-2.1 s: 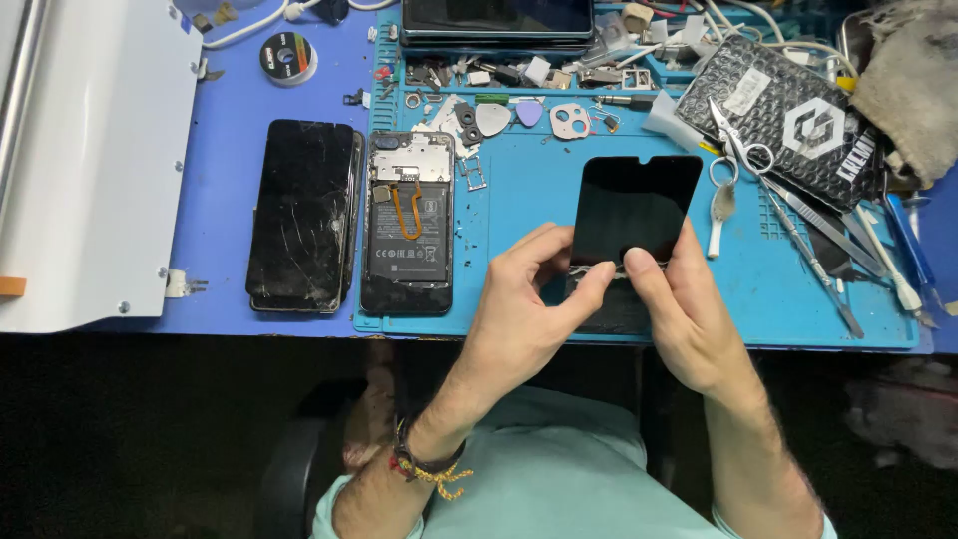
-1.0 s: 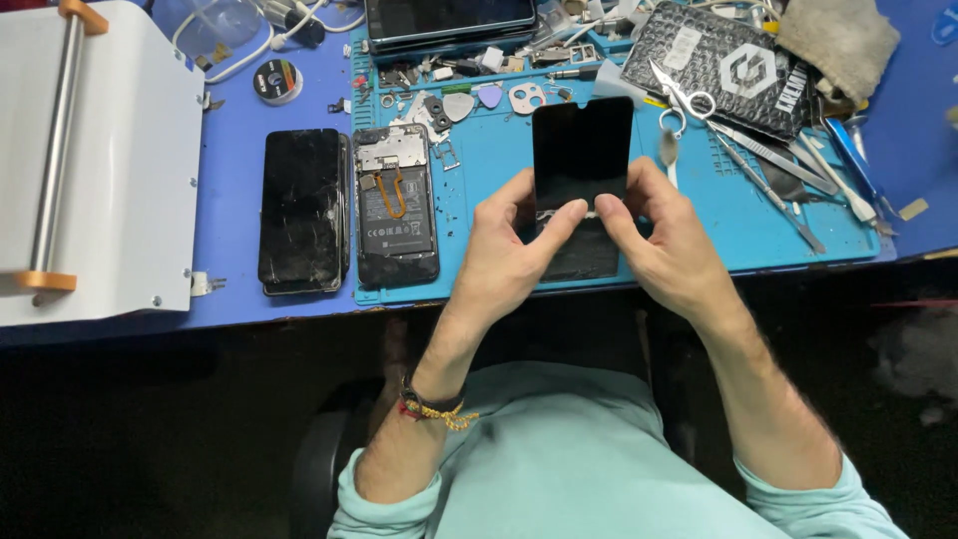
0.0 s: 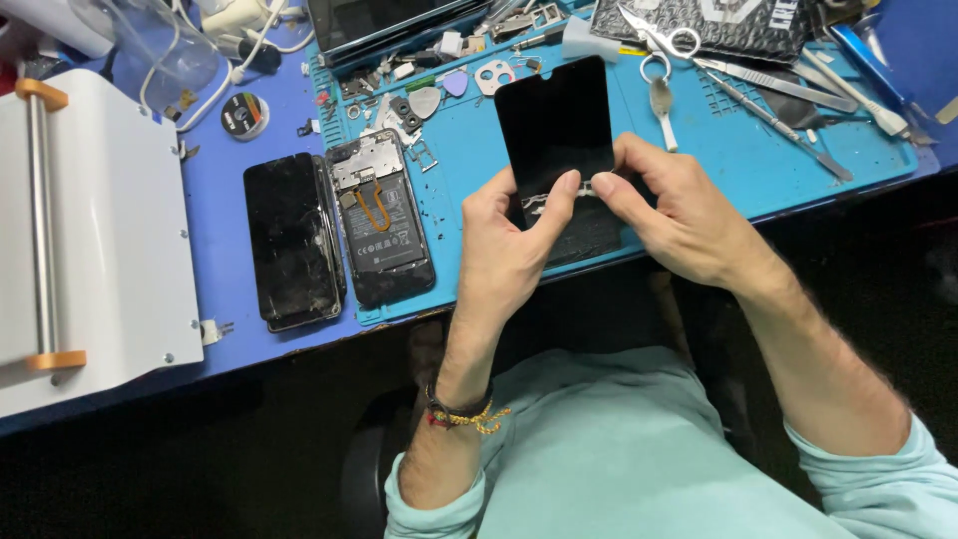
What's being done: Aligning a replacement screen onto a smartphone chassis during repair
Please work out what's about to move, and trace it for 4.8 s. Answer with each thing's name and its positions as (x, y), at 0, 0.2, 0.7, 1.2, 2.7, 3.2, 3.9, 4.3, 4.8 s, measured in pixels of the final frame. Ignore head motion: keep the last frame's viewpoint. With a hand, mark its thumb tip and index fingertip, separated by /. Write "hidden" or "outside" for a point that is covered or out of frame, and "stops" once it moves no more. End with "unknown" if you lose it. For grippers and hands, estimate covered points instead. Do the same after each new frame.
left hand: (570, 182)/(570, 186) (573, 188)/(570, 188) (580, 177)/(570, 178) (570, 166)/(570, 175) (567, 165)/(568, 167) (573, 170)/(573, 157) (569, 177)/(564, 176) (566, 180)/(566, 171) (574, 171)/(568, 179)
right hand: (601, 176)/(607, 197) (616, 160)/(623, 200) (612, 183)/(606, 203) (608, 176)/(618, 180) (613, 179)/(616, 176) (608, 163)/(614, 173) (600, 165)/(617, 175) (601, 186)/(610, 172) (601, 185)/(602, 175)

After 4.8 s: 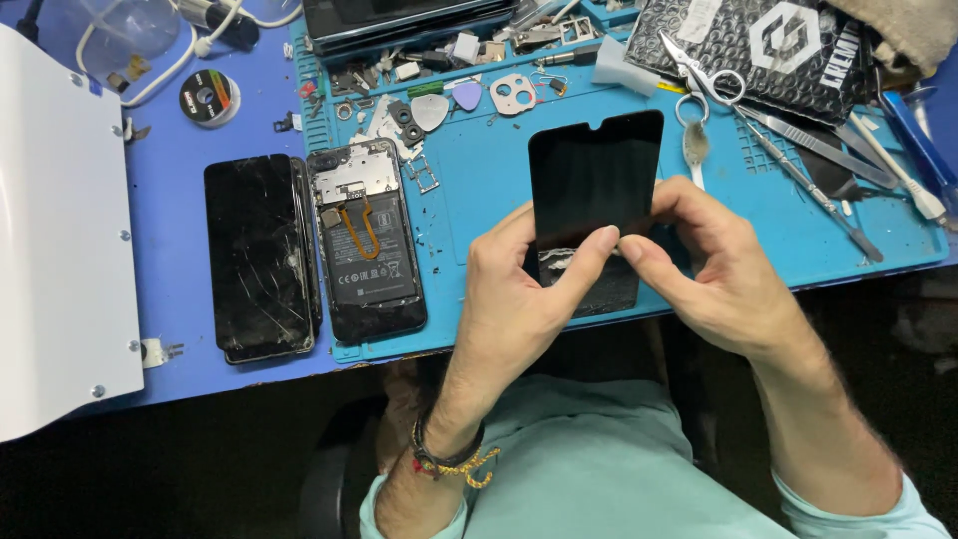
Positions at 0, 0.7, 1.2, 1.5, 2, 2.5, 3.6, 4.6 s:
left hand: (607, 234)/(597, 239) (601, 225)/(603, 214) (610, 241)/(604, 227) (607, 226)/(604, 213) (612, 242)/(604, 226) (620, 247)/(618, 228) (619, 229)/(609, 225) (611, 247)/(614, 236)
right hand: (627, 242)/(629, 230) (629, 244)/(623, 221) (631, 223)/(644, 241) (630, 237)/(637, 238) (640, 231)/(647, 238) (645, 223)/(650, 242) (642, 243)/(643, 237) (632, 242)/(639, 236)

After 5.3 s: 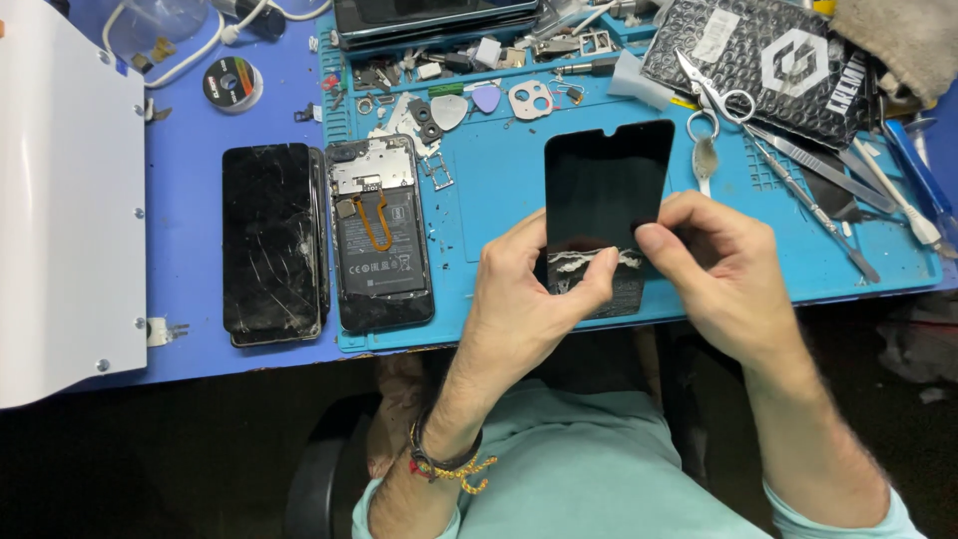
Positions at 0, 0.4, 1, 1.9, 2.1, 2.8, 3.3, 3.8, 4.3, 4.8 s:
left hand: (610, 256)/(603, 249) (611, 245)/(597, 251) (591, 235)/(574, 261) (612, 253)/(594, 251) (607, 258)/(593, 250) (620, 261)/(603, 251) (623, 253)/(601, 246) (625, 240)/(613, 222) (623, 260)/(611, 246) (623, 255)/(607, 237)
right hand: (642, 230)/(653, 248) (637, 250)/(640, 241) (631, 261)/(611, 231) (636, 254)/(631, 245) (642, 236)/(652, 253) (645, 243)/(654, 252) (641, 254)/(640, 249) (644, 253)/(645, 251) (650, 236)/(656, 254) (645, 256)/(647, 252)

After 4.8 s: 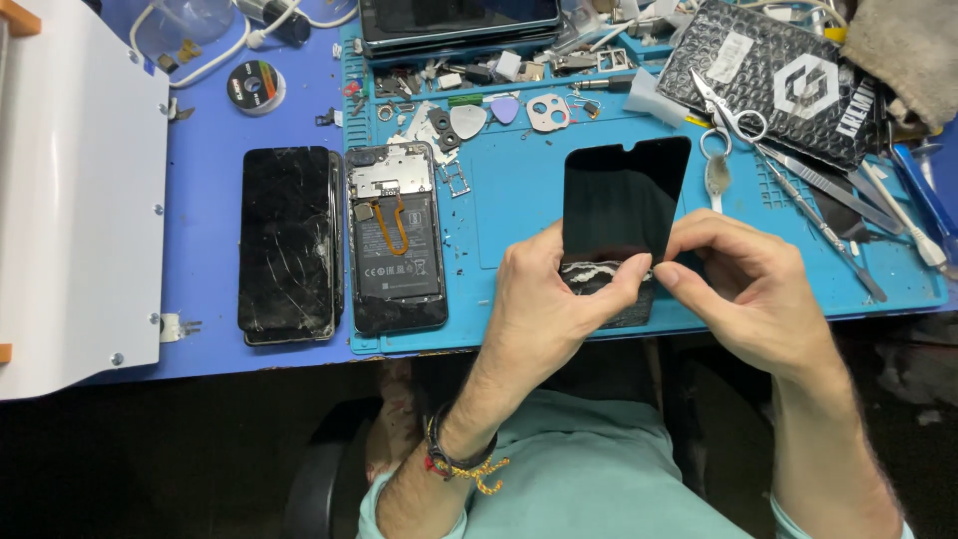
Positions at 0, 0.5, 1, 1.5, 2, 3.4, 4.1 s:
left hand: (640, 266)/(624, 248) (636, 255)/(620, 239) (633, 274)/(611, 259) (636, 265)/(606, 259) (628, 250)/(614, 240) (613, 248)/(603, 257) (600, 247)/(579, 275)
right hand: (660, 267)/(662, 264) (657, 266)/(663, 264) (660, 253)/(669, 264) (655, 272)/(654, 259) (656, 272)/(653, 256) (637, 269)/(643, 254) (622, 264)/(622, 244)

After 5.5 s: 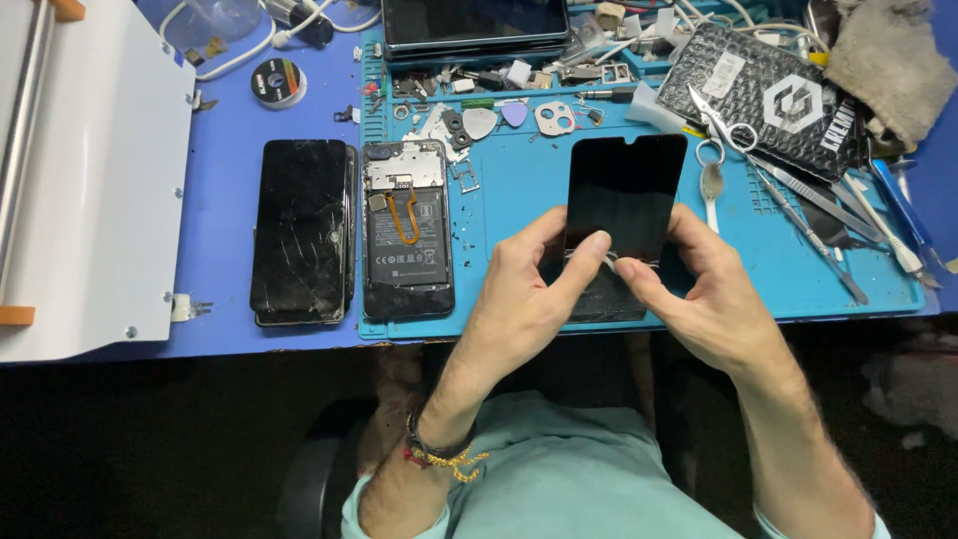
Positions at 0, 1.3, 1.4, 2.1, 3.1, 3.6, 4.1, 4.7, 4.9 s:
left hand: (601, 238)/(589, 260) (613, 258)/(616, 236) (617, 243)/(617, 233) (615, 254)/(619, 230) (610, 257)/(606, 241) (597, 241)/(562, 268) (586, 260)/(579, 266) (584, 262)/(578, 263) (580, 262)/(561, 273)

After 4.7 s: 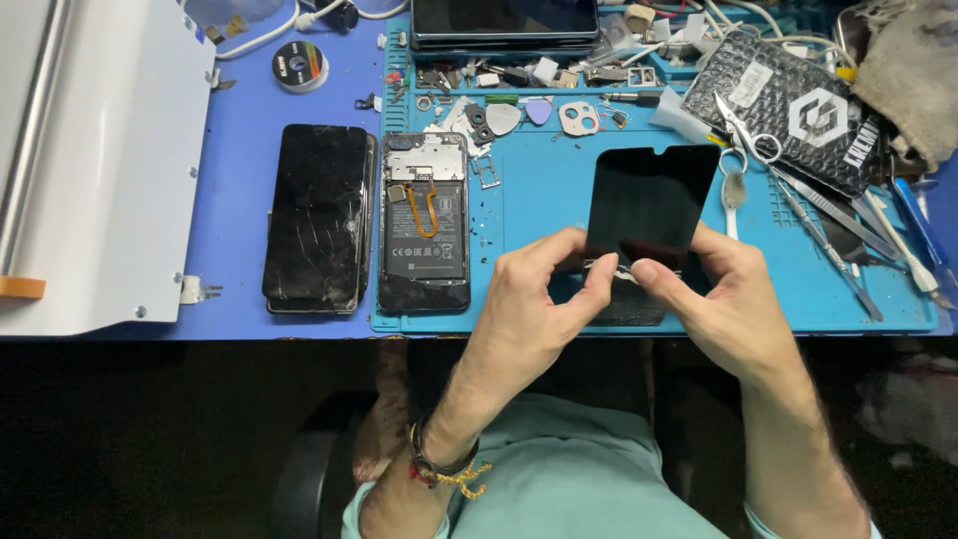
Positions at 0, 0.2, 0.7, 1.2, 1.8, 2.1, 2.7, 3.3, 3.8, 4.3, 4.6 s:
left hand: (611, 263)/(604, 265) (607, 264)/(586, 274) (611, 261)/(594, 273) (612, 250)/(603, 271) (612, 249)/(603, 273) (608, 259)/(608, 268) (610, 253)/(604, 274) (609, 258)/(612, 266) (592, 246)/(605, 260) (607, 266)/(615, 249) (598, 254)/(600, 258)
right hand: (639, 266)/(634, 246) (631, 254)/(637, 254) (630, 266)/(631, 250) (626, 276)/(627, 256) (618, 273)/(613, 252) (618, 271)/(612, 246) (617, 273)/(614, 252) (620, 276)/(619, 257) (612, 269)/(631, 268) (615, 263)/(637, 266) (626, 268)/(633, 250)

